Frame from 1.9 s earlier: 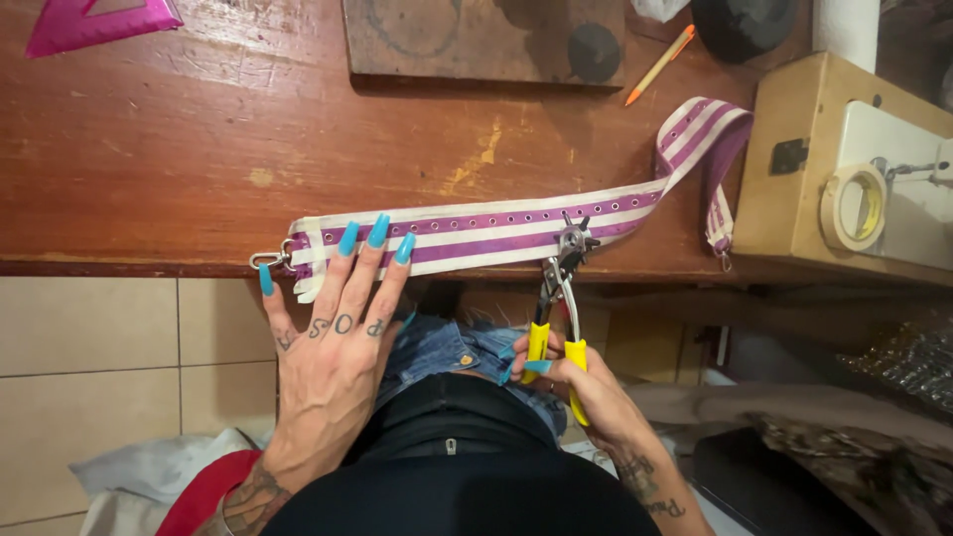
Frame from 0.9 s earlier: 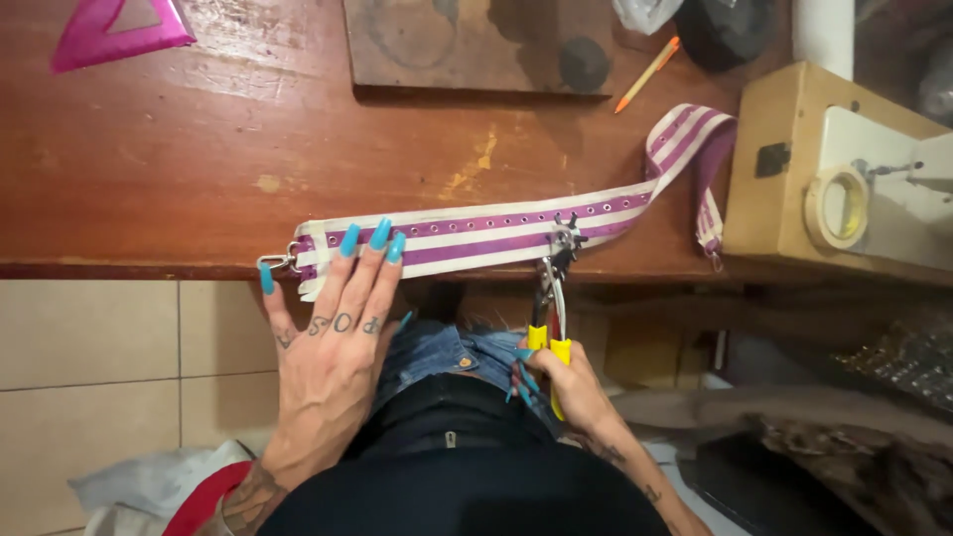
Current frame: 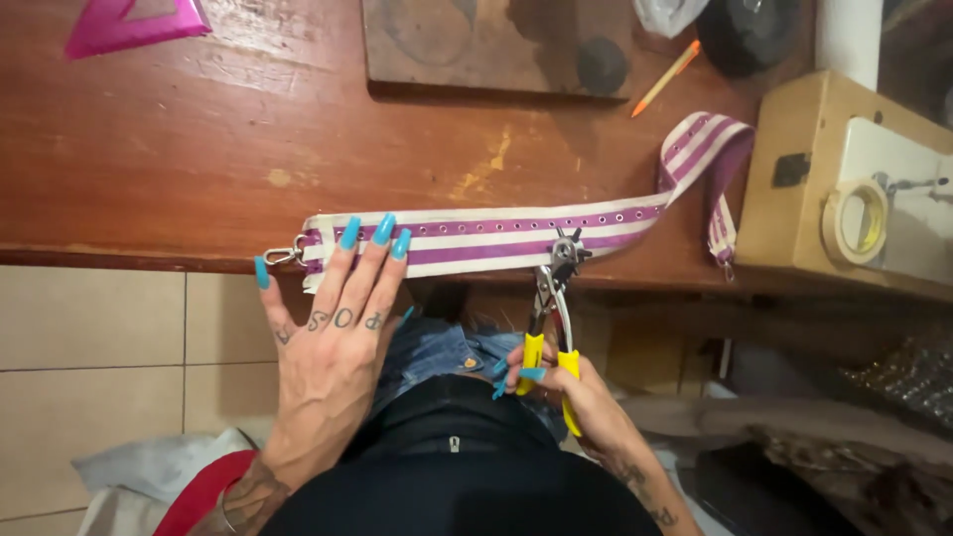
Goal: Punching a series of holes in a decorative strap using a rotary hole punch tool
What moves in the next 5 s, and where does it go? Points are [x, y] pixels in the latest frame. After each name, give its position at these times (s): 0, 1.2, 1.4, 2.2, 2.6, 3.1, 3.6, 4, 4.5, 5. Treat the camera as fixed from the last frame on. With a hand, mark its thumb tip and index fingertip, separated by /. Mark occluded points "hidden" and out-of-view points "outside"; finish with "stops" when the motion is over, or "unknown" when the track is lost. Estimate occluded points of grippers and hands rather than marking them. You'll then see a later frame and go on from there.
rotary hole punch with yellow handles: [552, 314] [547, 314] [549, 315] [537, 311] [537, 312] [539, 313] [535, 313] [534, 312] [537, 316] [599, 314]
purple and white striped strap: [529, 235] [528, 235] [527, 237] [527, 232] [526, 231] [526, 231] [524, 232] [523, 231] [526, 235] [617, 231]
left hand: [399, 305]/[399, 250] [372, 310]/[340, 244] [340, 288]/[329, 240] [343, 280]/[331, 241] [342, 282]/[330, 238] [343, 283]/[331, 239] [342, 286]/[327, 240] [341, 287]/[328, 239] [344, 286]/[332, 242] [428, 285]/[430, 239]
right hand: [540, 380]/[511, 365] [527, 370]/[517, 362] [534, 373]/[510, 361] [526, 378]/[501, 367] [525, 379]/[501, 366] [523, 375]/[505, 370] [521, 369]/[501, 366] [520, 371]/[502, 368] [521, 368]/[505, 364] [573, 362]/[558, 349]

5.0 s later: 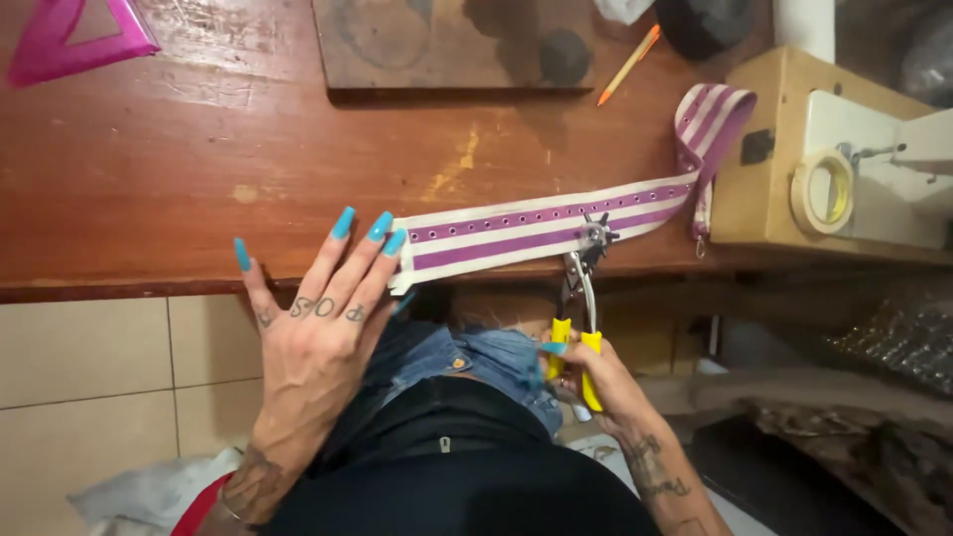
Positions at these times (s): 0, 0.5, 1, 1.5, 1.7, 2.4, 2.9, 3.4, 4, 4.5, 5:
rotary hole punch with yellow handles: [579, 304] [587, 300] [577, 303] [570, 301] [572, 300] [566, 306] [566, 304] [559, 308] [556, 304] [554, 309] [570, 309]
left hand: [401, 291]/[398, 245] [405, 282]/[407, 241] [410, 275]/[415, 238] [402, 278]/[408, 248] [400, 278]/[406, 248] [401, 285]/[405, 249] [399, 288]/[405, 253] [397, 288]/[405, 252] [396, 284]/[403, 251] [394, 290]/[399, 255] [398, 295]/[403, 259]
right hand: [557, 354]/[542, 342] [570, 378]/[544, 326] [566, 369]/[537, 347] [553, 361]/[531, 347] [546, 357]/[530, 347] [549, 354]/[539, 348] [540, 352]/[524, 344] [549, 373]/[523, 354] [548, 369]/[522, 357] [532, 349]/[541, 379] [556, 350]/[532, 351]

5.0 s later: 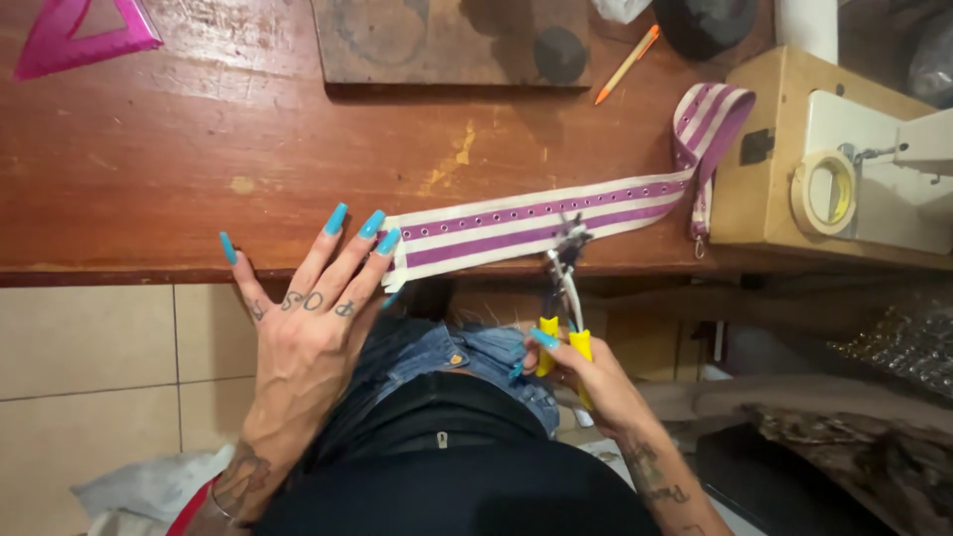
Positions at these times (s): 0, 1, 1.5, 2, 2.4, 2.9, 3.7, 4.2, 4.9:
rotary hole punch with yellow handles: [563, 305] [536, 303] [535, 304] [547, 303] [535, 308] [532, 309] [532, 310] [556, 311] [547, 308]
purple and white striped strap: [587, 214] [579, 209] [580, 209] [591, 212] [589, 212] [587, 210] [586, 214] [617, 208] [617, 207]
left hand: [389, 285]/[393, 249] [385, 283]/[393, 247] [385, 285]/[390, 246] [401, 293]/[407, 251] [399, 288]/[407, 248] [395, 289]/[404, 249] [399, 290]/[408, 250] [431, 284]/[449, 248] [431, 286]/[447, 248]
right hand: [548, 346]/[525, 346] [524, 353]/[499, 360] [516, 347]/[509, 371] [533, 348]/[508, 343] [522, 362]/[497, 360] [518, 359]/[494, 359] [508, 354]/[506, 379] [541, 365]/[517, 356] [532, 359]/[510, 356]

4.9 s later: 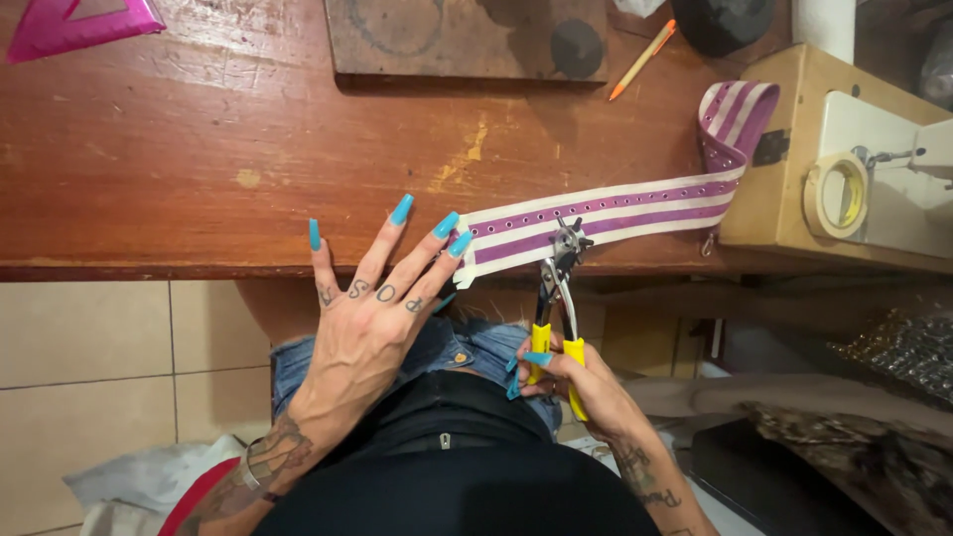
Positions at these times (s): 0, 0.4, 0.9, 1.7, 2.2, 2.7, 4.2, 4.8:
rotary hole punch with yellow handles: [558, 308] [554, 313] [561, 311] [545, 313] [545, 313] [573, 313] [583, 310] [570, 315]
purple and white striped strap: [640, 210] [635, 214] [641, 215] [639, 213] [639, 214] [664, 211] stops
left hand: [445, 286]/[463, 248] [445, 289]/[463, 250] [443, 288]/[464, 245] [444, 284]/[462, 243] [442, 290]/[463, 249] [477, 294]/[497, 250] [474, 289]/[498, 246] [467, 289]/[504, 244]
right hand: [543, 361]/[519, 357] [533, 361]/[542, 377] [544, 360]/[514, 355] [531, 368]/[507, 366] [533, 364]/[510, 362] [556, 363]/[543, 365] [565, 355]/[545, 337] [564, 379]/[533, 361]

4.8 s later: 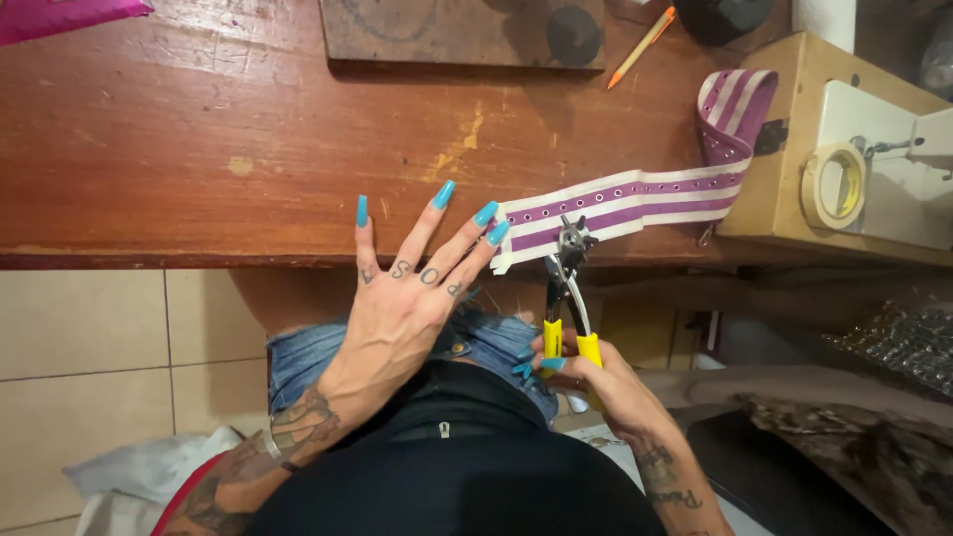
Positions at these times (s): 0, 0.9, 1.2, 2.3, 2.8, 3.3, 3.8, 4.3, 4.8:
rotary hole punch with yellow handles: [567, 304] [571, 305] [568, 304] [561, 305] [557, 305] [552, 309] [548, 312] [545, 309] [535, 314]
right hand: [561, 368]/[530, 351] [561, 362]/[533, 354] [560, 362]/[532, 351] [539, 357]/[532, 358] [545, 364]/[519, 356] [539, 369]/[514, 360] [530, 364]/[525, 377] [530, 368]/[512, 356] [526, 379]/[498, 367]

